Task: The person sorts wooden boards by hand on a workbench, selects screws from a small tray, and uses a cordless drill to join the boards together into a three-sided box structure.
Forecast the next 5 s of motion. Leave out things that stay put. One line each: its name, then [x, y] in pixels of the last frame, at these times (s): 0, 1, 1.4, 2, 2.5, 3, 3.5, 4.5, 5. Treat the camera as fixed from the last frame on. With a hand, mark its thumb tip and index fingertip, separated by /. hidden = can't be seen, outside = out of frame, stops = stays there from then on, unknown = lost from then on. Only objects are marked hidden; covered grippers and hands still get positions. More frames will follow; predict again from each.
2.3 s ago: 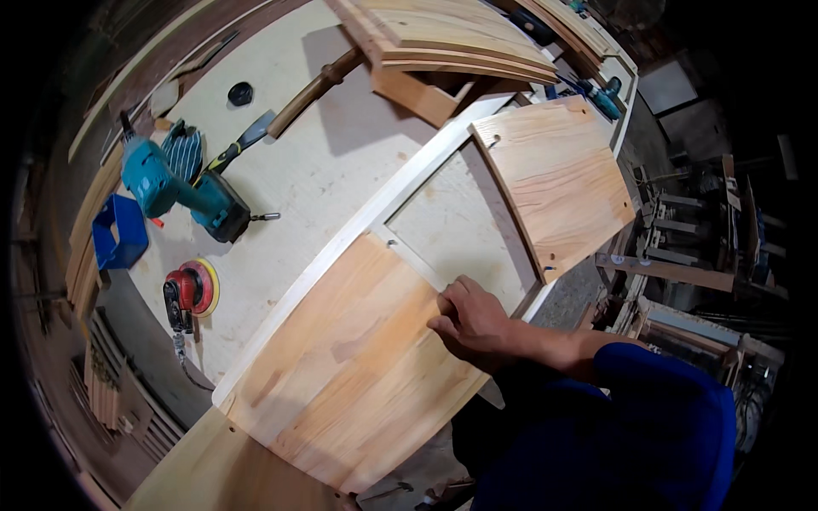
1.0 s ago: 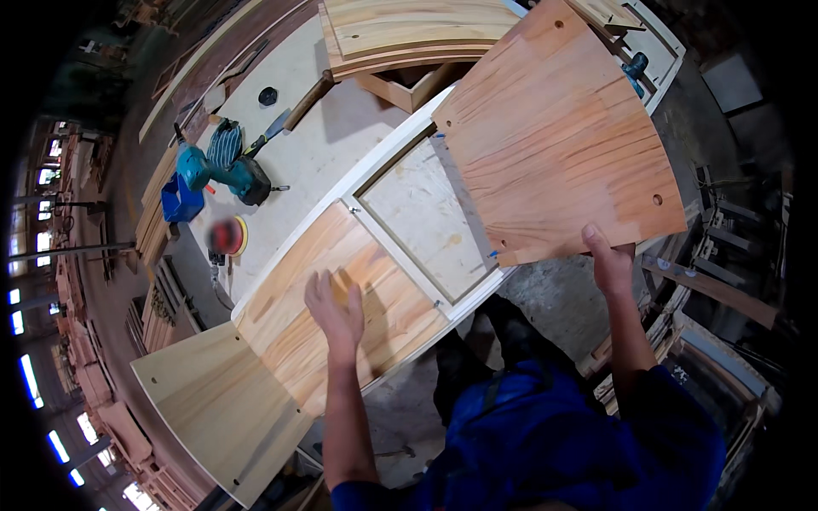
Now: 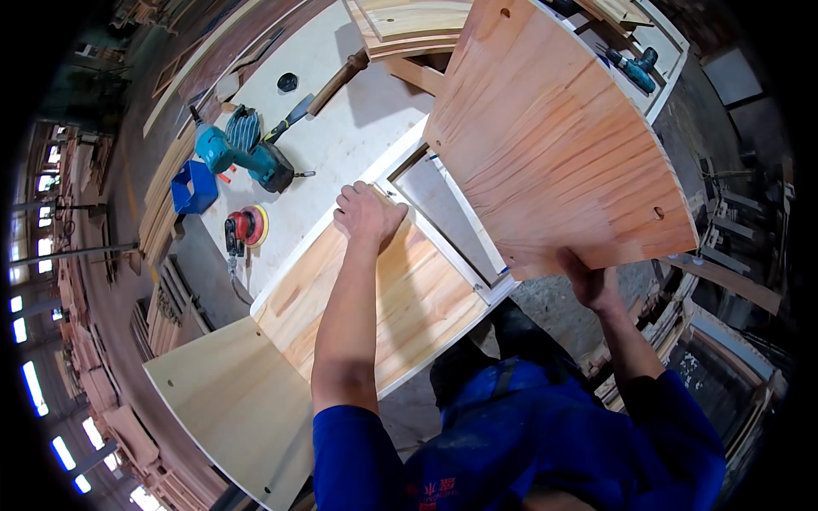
reddish wooden side panel with corner holes: [550, 153] [514, 179] [475, 210] [450, 257] [431, 272] [443, 257] [435, 248] [423, 231] [403, 256]
L-shaped assembly of two pine boards: [364, 300] [375, 304] [373, 307] [362, 327] [357, 335] [369, 322] [369, 317] [370, 309] [363, 313]
left hand: [400, 209]/[362, 192] [365, 183]/[365, 181] [364, 185]/[367, 185] [359, 188]/[363, 186] [365, 185]/[368, 181] [376, 185]/[379, 179] [376, 185]/[382, 178] [369, 186]/[375, 171] [369, 186]/[373, 170]
right hand: [566, 254]/[573, 232] [536, 302]/[542, 285] [522, 319]/[521, 296] [515, 343]/[517, 287] [512, 345]/[509, 291] [509, 337]/[507, 292] [506, 350]/[504, 298] [499, 348]/[498, 298] [488, 330]/[484, 288]

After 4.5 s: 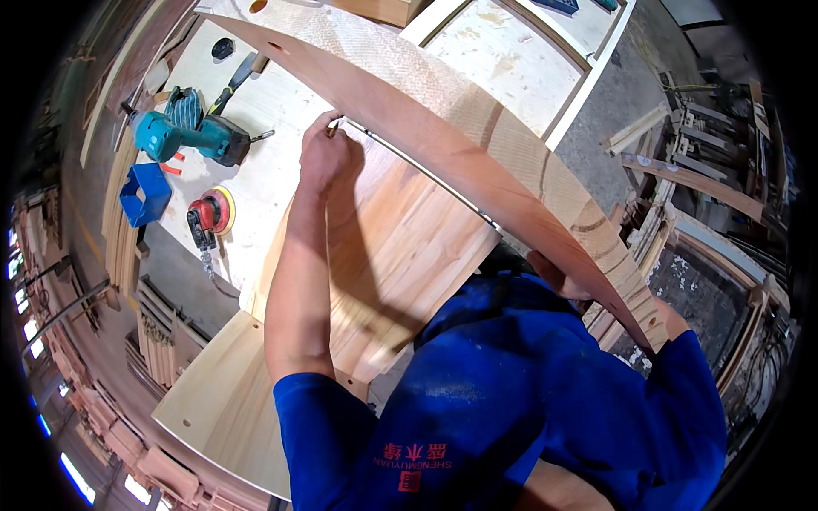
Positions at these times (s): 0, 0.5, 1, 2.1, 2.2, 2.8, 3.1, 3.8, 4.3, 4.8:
reddish wooden side panel with corner holes: [447, 153] [413, 190] [454, 165] [560, 164] [570, 166] [541, 162] [520, 164] [419, 228] [406, 220] [401, 206]
L-shaped assembly of two pine boards: [373, 262] [367, 268] [378, 248] [360, 252] [358, 251] [351, 252] [358, 244] [356, 254] stops
left hand: [340, 129]/[343, 112] [339, 129]/[339, 112] [349, 127]/[350, 114] [354, 152]/[346, 148] [350, 151]/[343, 145] [347, 150]/[338, 138] [356, 147]/[345, 137] [343, 163]/[329, 154] [345, 165]/[329, 151] [352, 170]/[334, 151]
right hand: [533, 274]/[523, 219] [510, 257]/[497, 213] [515, 250]/[502, 212] [527, 262]/[517, 229] [525, 261]/[514, 228] [522, 261]/[510, 228] [507, 253]/[495, 218] [501, 249]/[490, 213] [494, 252]/[484, 214] [491, 250]/[480, 209]

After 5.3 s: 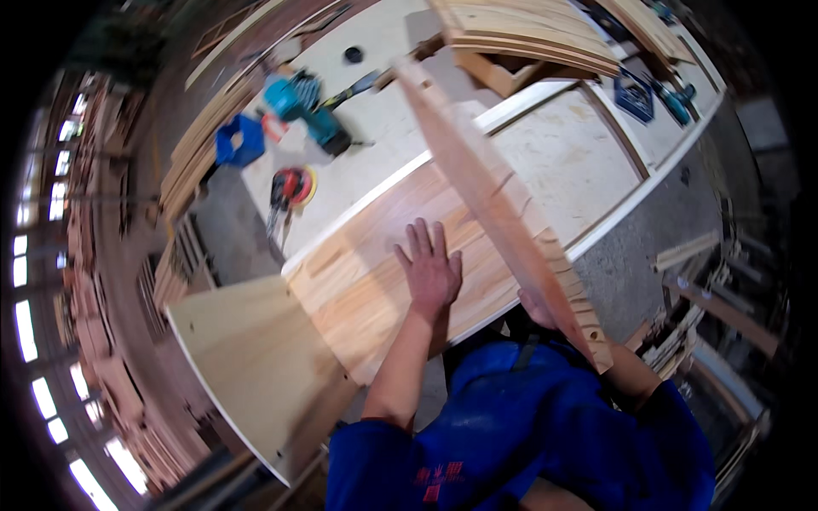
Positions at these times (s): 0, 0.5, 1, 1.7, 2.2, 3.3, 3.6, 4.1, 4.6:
reddish wooden side panel with corner holes: [498, 211] [534, 160] [532, 127] [515, 157] [489, 200] [510, 181] [515, 181] [520, 172] [611, 99]
L-shaped assembly of two pine boards: [390, 275] [390, 275] [390, 275] [390, 275] [390, 275] [392, 293] [392, 293] [392, 291] [407, 245]
left hand: [457, 254]/[435, 225] [493, 356]/[474, 342] [463, 380]/[459, 373] [441, 382]/[433, 372] [473, 316]/[446, 296] [239, 393]/[240, 379] [240, 395]/[242, 383] [225, 406]/[230, 397] [149, 379]/[154, 368]
right hand: [526, 286]/[519, 277] [529, 283]/[527, 268] [527, 261]/[529, 251] [542, 297]/[545, 259] [551, 289]/[533, 186] [512, 228]/[489, 161] [521, 223]/[501, 175] [555, 205]/[532, 165] [711, 81]/[659, 22]

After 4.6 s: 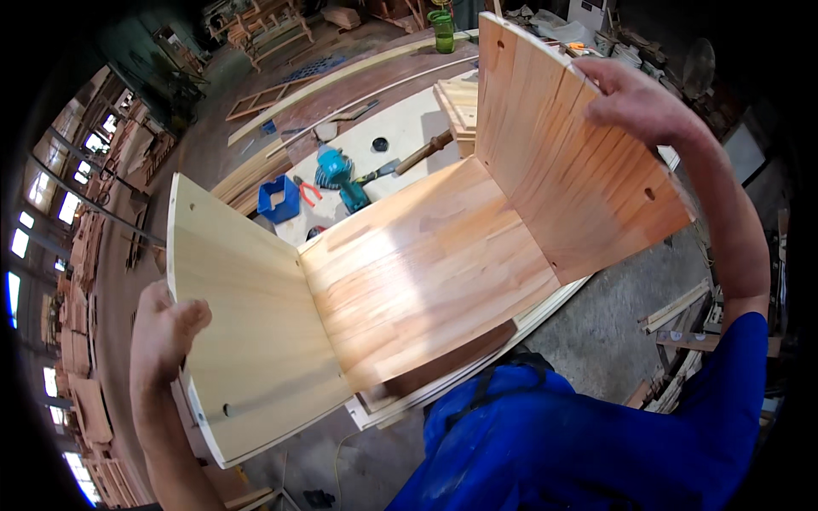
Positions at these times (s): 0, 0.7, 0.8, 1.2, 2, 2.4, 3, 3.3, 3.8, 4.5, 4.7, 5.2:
reddish wooden side panel with corner holes: [569, 160] [587, 61] [583, 61] [573, 68] [579, 73] [580, 75] [584, 74] stops
L-shaped assembly of two pine boards: [424, 275] [511, 117] [509, 116] [502, 119] [506, 115] [509, 114] [520, 111] [523, 97] stops
pale striped pine board with corner holes: [634, 98] [634, 98] [634, 98] [634, 98] [634, 98] [634, 98] [634, 98] [634, 98] [634, 98] [618, 102] [617, 101] [612, 90]
left hand: [198, 306]/[207, 302] [395, 19]/[392, 27] [405, 19]/[399, 26] [414, 18]/[406, 24] [445, 9]/[433, 16] [461, 9]/[447, 16] outside/[444, 12] [421, 0]/[407, 16] [526, 147]/[505, 129] [600, 116]/[604, 126] [603, 118]/[607, 127] [605, 115]/[596, 115]
right hand: [598, 113]/[570, 94] [594, 30]/[585, 25] [589, 31]/[582, 28] [579, 40]/[569, 34] [586, 41]/[587, 41] [592, 44]/[595, 45] [603, 45]/[605, 51] [636, 64]/[629, 71] [661, 159]/[657, 165] [643, 121]/[636, 126] [639, 121]/[631, 126] [643, 117]/[632, 120]

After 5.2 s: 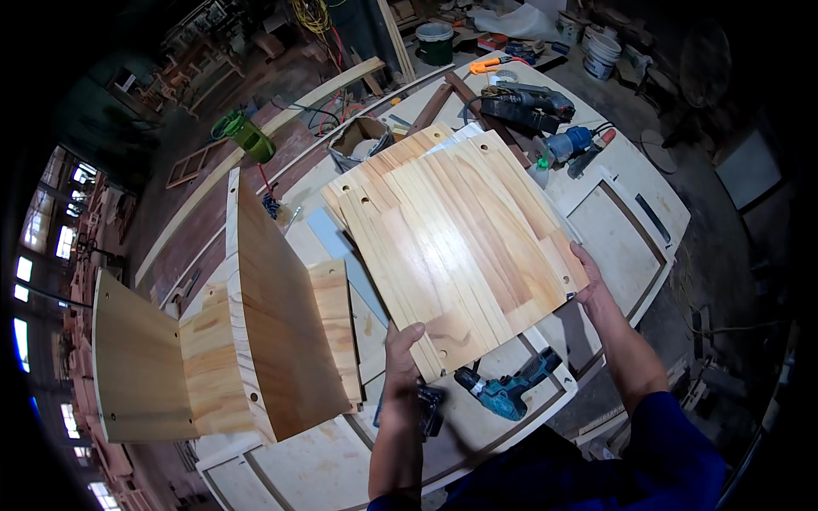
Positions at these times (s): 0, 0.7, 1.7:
pale striped pine board with corner holes: [460, 249] [421, 202] [411, 203]
small teal cordless drill: [506, 391] [506, 391] [531, 326]
small blue tray of screws: [424, 408] [424, 408] [408, 411]
left hand: [420, 327]/[424, 301] [359, 240]/[377, 225] [396, 424]/[382, 429]
right hand: [571, 243]/[549, 243] [510, 179]/[501, 188] [563, 321]/[543, 305]

